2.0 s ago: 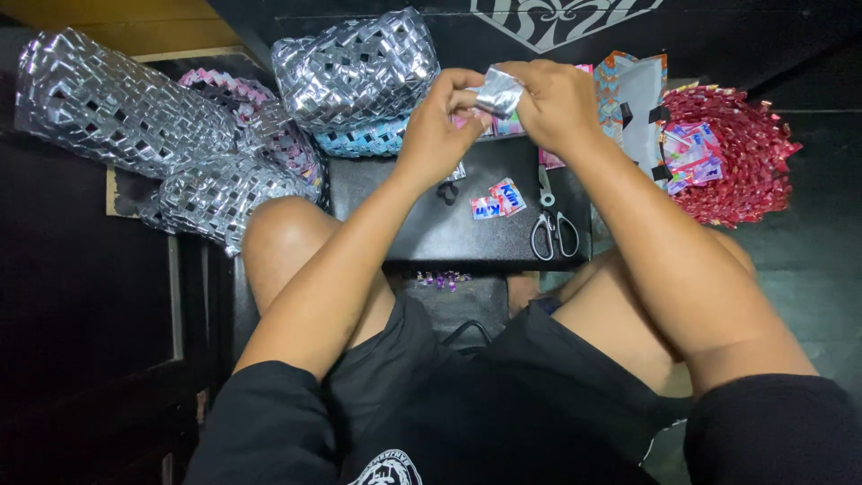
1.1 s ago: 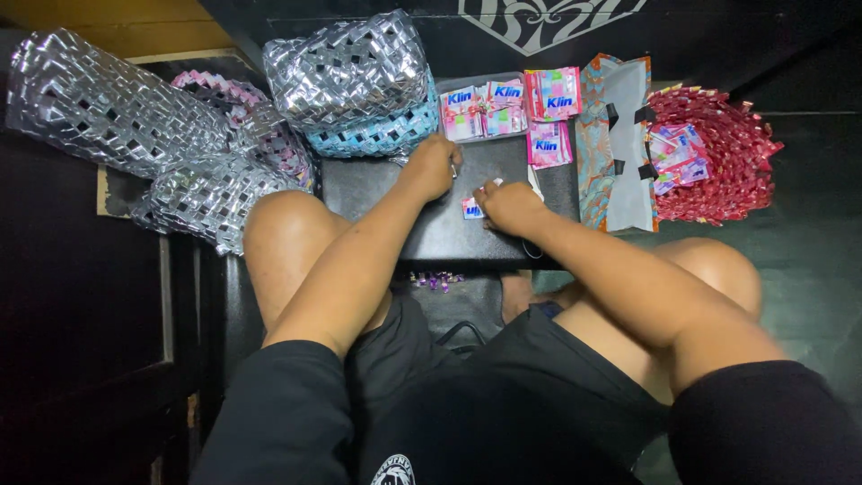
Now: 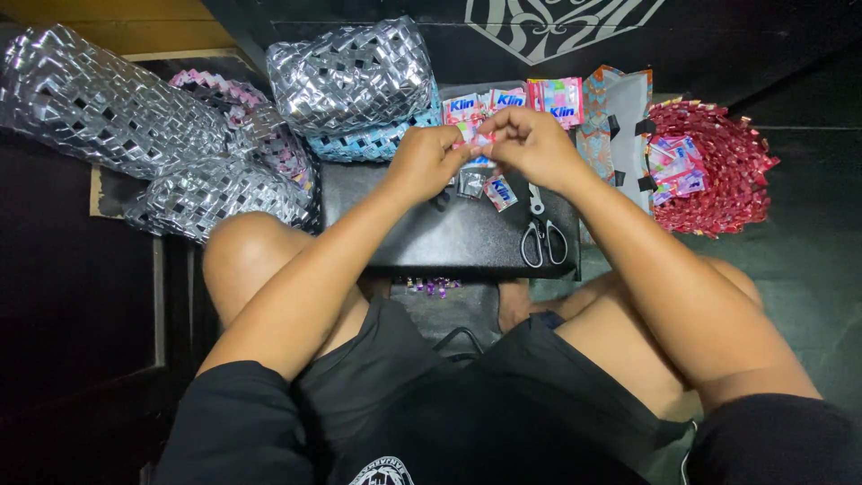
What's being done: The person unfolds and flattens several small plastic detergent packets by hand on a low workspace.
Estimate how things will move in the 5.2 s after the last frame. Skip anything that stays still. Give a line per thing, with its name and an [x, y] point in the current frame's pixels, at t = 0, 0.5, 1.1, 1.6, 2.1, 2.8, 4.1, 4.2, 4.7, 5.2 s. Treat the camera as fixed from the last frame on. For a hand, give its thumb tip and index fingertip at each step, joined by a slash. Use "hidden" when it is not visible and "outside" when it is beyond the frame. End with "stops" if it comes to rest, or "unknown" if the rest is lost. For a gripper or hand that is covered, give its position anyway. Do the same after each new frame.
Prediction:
pink Klin packet with silver lining: [478, 141] [474, 114] [453, 176] [448, 165] [455, 163] [460, 200] [466, 190] [468, 189] [470, 194] [476, 189]
left hand: [471, 148]/[459, 156] [498, 118]/[463, 150] [470, 193]/[449, 199] [464, 172]/[442, 190] [477, 172]/[449, 185] [467, 216]/[428, 209] [457, 181]/[458, 182] [459, 179]/[459, 182] [466, 183]/[466, 186] [478, 200]/[475, 192]
right hand: [486, 149]/[483, 129] [496, 120]/[478, 108] [468, 181]/[454, 159] [465, 174]/[452, 148] [478, 168]/[467, 151] [472, 224]/[467, 221] [487, 211]/[477, 184] [489, 210]/[480, 183] [481, 211]/[480, 196] [481, 187]/[487, 185]

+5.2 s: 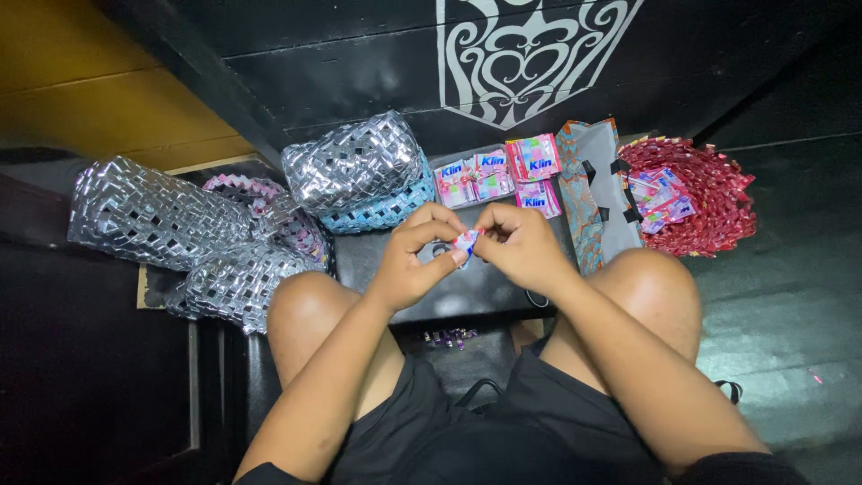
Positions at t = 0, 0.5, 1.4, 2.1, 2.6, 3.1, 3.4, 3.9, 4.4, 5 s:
pink Klin packet with silver lining: [465, 244] [466, 238] [448, 210] [454, 208] [467, 206] [469, 212] [460, 203] [464, 201] [463, 215] [459, 225]
left hand: [466, 253]/[463, 247] [467, 256]/[464, 238] [434, 214]/[431, 208] [452, 221]/[439, 225] [467, 225]/[452, 213] [470, 222]/[455, 205] [448, 221]/[440, 213] [452, 216]/[447, 205] [453, 224]/[450, 219] [452, 230]/[451, 225]
right hand: [471, 241]/[475, 239] [480, 229]/[482, 233] [458, 223]/[463, 224] [473, 216]/[477, 205] [481, 213]/[485, 205] [482, 218]/[485, 208] [471, 218]/[480, 213] [473, 215]/[484, 213] [474, 228]/[480, 221] [471, 230]/[482, 237]

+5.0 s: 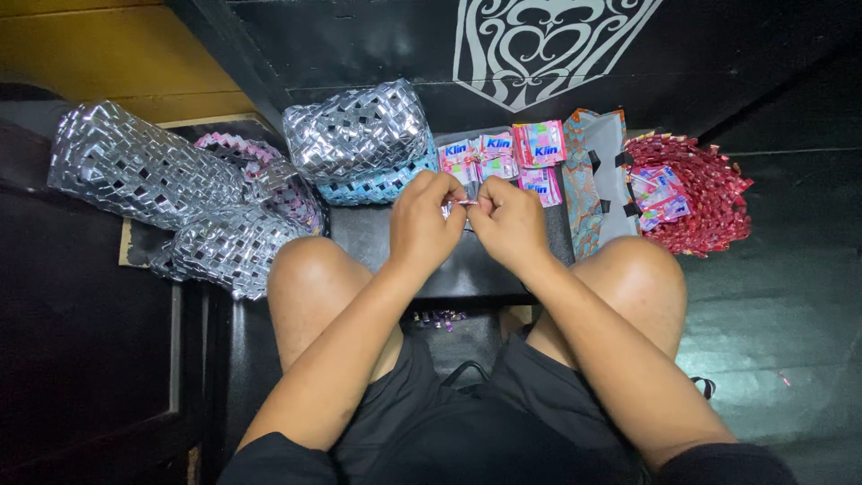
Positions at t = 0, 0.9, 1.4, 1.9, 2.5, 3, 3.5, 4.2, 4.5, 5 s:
left hand: [458, 205]/[458, 199] [452, 210]/[445, 218] [466, 218]/[462, 187] [475, 203]/[464, 182] [463, 196]/[459, 186] [464, 197]/[461, 190] stops

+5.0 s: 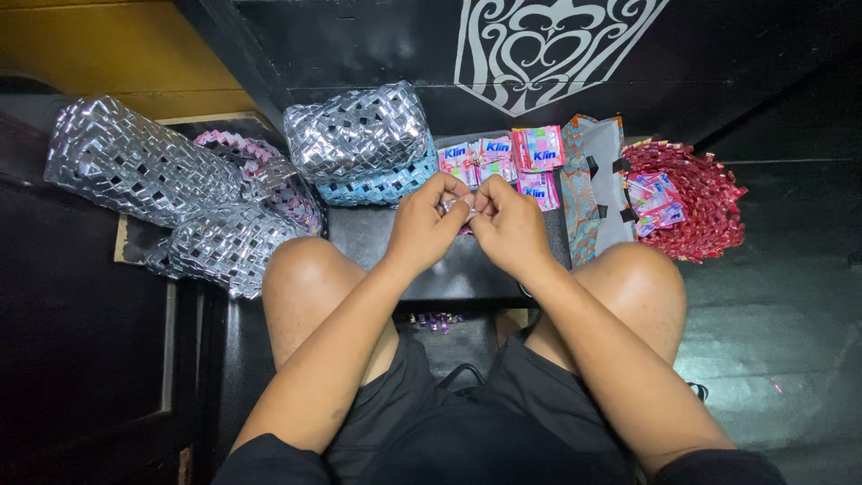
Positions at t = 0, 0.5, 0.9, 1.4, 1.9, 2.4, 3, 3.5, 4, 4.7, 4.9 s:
pink Klin packet with silver lining: [461, 206] [465, 208] [461, 206] [464, 204] [403, 186] [458, 207] [452, 204] [459, 204] [451, 202] stops
left hand: [465, 202]/[465, 196] [465, 201]/[465, 195] [451, 187]/[449, 179] [448, 215]/[463, 192] [428, 184]/[426, 175] [448, 200]/[456, 195] [441, 193]/[448, 191] [449, 205]/[452, 199] [439, 190]/[442, 189] [441, 195]/[441, 187] [443, 196]/[442, 189]
right hand: [474, 210]/[482, 212] [475, 208]/[481, 206] [477, 212]/[473, 203] [487, 202]/[483, 193] [481, 194]/[487, 198] [473, 201]/[480, 177] [457, 216]/[460, 186] [463, 214]/[460, 192] stops

